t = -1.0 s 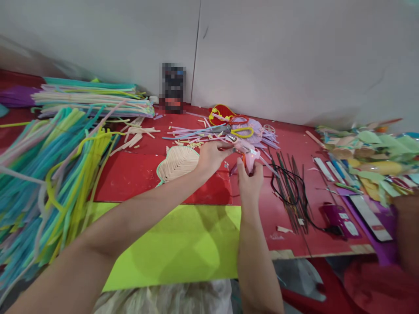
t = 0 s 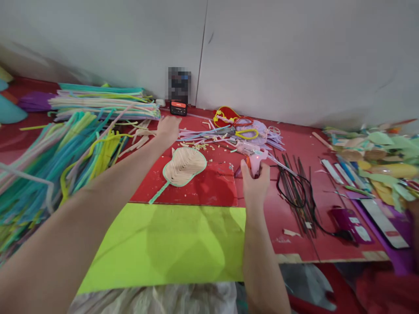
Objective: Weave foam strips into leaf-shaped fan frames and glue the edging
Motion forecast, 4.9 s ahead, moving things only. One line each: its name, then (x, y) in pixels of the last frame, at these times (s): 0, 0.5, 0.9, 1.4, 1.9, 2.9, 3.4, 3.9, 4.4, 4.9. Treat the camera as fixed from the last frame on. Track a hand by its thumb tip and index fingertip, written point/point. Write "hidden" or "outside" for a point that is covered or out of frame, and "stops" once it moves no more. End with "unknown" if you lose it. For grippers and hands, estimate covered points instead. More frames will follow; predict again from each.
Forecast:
leaf-shaped woven fan with green edging: (184, 167) (170, 164) (162, 162) (161, 158) (167, 154) stops
pink hot glue gun: (253, 156) (230, 158) (209, 163) (204, 168) stops
left hand: (184, 127)/(184, 125) (162, 177)/(159, 176) (155, 188)/(154, 190) (157, 180)/(154, 189) (157, 182)/(165, 181) stops
right hand: (245, 162)/(253, 163) (219, 168)/(234, 163) (199, 176)/(214, 165) (197, 180)/(210, 171) (198, 181)/(207, 173) (198, 181)/(204, 169) (198, 182)/(204, 170) stops

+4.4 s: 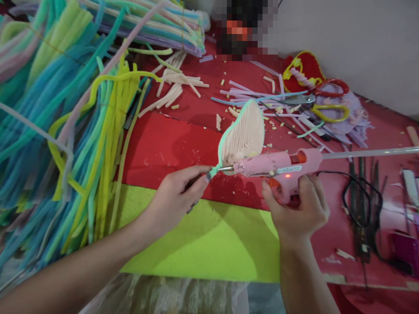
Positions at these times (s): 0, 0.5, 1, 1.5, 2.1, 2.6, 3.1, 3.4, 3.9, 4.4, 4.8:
leaf-shaped woven fan with green edging: (242, 136) (243, 136) (243, 136) (242, 137) (243, 136) (244, 136) (244, 136) (244, 135) (249, 125) (281, 87) (282, 88)
pink hot glue gun: (282, 167) (281, 166) (287, 167) (289, 166) (282, 166) (282, 166) (284, 166) (294, 167) (329, 164) (325, 160) (313, 161)
left hand: (207, 178)/(215, 178) (208, 178)/(216, 178) (207, 179)/(214, 182) (207, 178)/(213, 185) (207, 178)/(214, 178) (209, 179)/(216, 181) (208, 178)/(215, 179) (209, 178)/(215, 182) (205, 172)/(214, 166) (210, 186)/(217, 168) (208, 191)/(214, 173)
right hand: (263, 183)/(286, 174) (262, 183)/(286, 174) (263, 182)/(287, 176) (264, 182)/(285, 180) (263, 183)/(282, 178) (263, 182)/(281, 177) (263, 182)/(283, 179) (267, 183)/(287, 184) (290, 178)/(304, 176) (309, 165)/(317, 171) (349, 175)/(344, 170)

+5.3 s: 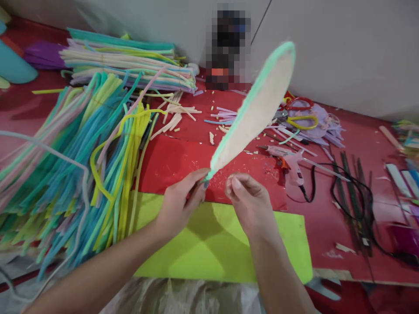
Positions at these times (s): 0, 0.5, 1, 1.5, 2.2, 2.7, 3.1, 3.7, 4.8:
leaf-shaped woven fan with green edging: (257, 106) (285, 126) (275, 119) (281, 119) (278, 118) (276, 117) (276, 117) (274, 117) (244, 111)
right hand: (231, 181)/(229, 179) (228, 184)/(226, 189) (233, 184)/(229, 188) (230, 183)/(226, 191) (229, 185)/(227, 191) (228, 186)/(226, 189) (231, 184)/(228, 188) (229, 185)/(226, 183) (243, 179)/(238, 181)

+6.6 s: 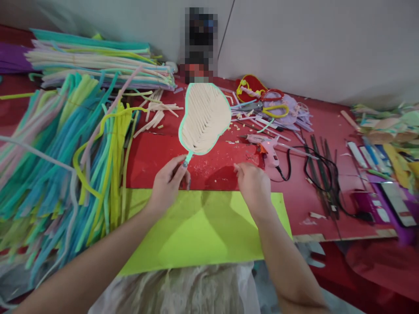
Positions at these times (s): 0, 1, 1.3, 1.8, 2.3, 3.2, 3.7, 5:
leaf-shaped woven fan with green edging: (204, 120) (223, 115) (220, 130) (268, 111) (246, 117) (234, 122) (243, 114) (239, 124)
left hand: (186, 165)/(190, 159) (193, 168)/(197, 160) (188, 167)/(200, 170) (193, 145)/(205, 160) (203, 167)/(201, 176) (206, 169)/(202, 177) (203, 162)/(203, 172) (201, 157)/(201, 161)
right hand: (238, 167)/(236, 173) (227, 146)/(218, 145) (227, 144)/(221, 145) (249, 147)/(246, 139) (232, 152)/(234, 143) (232, 148)/(228, 141) (232, 147)/(229, 140) (243, 142)/(238, 130)

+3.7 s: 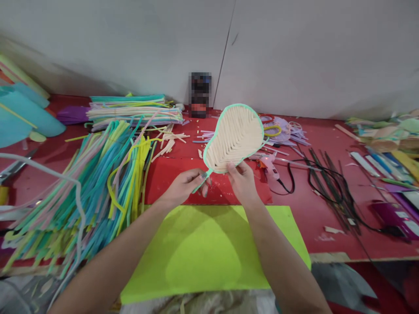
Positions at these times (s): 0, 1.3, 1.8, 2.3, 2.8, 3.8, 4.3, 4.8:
leaf-shaped woven fan with green edging: (234, 139) (232, 146) (231, 146) (231, 146) (230, 147) (231, 146) (235, 154) (236, 155)
left hand: (206, 176)/(208, 185) (205, 173)/(206, 177) (211, 180)/(209, 178) (210, 181)/(209, 180) (211, 180)/(210, 182) (210, 180)/(209, 181) (203, 178)/(205, 176) (208, 177)/(210, 185)
right hand: (229, 163)/(227, 158) (237, 159)/(233, 150) (236, 161)/(231, 152) (235, 161)/(231, 151) (234, 162)/(230, 151) (235, 162)/(231, 151) (231, 167)/(228, 155) (232, 163)/(228, 154)

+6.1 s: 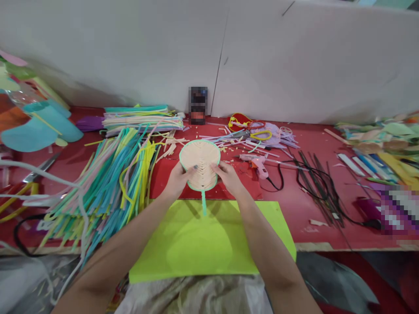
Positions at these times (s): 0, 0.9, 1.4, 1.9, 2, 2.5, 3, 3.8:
leaf-shaped woven fan with green edging: (200, 164) (205, 136) (221, 133) (202, 139) (205, 139) (214, 146) (198, 154) (196, 154)
left hand: (197, 169)/(195, 156) (169, 149)/(186, 143) (203, 164)/(204, 157) (198, 162)/(198, 158) (198, 162)/(197, 158) (204, 166)/(203, 161) (202, 165)/(197, 157) (201, 163)/(196, 157)
right hand: (212, 166)/(208, 166) (210, 168)/(209, 169) (216, 166)/(212, 163) (206, 173)/(202, 169) (211, 168)/(207, 168) (227, 162)/(226, 155) (215, 169)/(215, 159) (216, 168)/(216, 160)

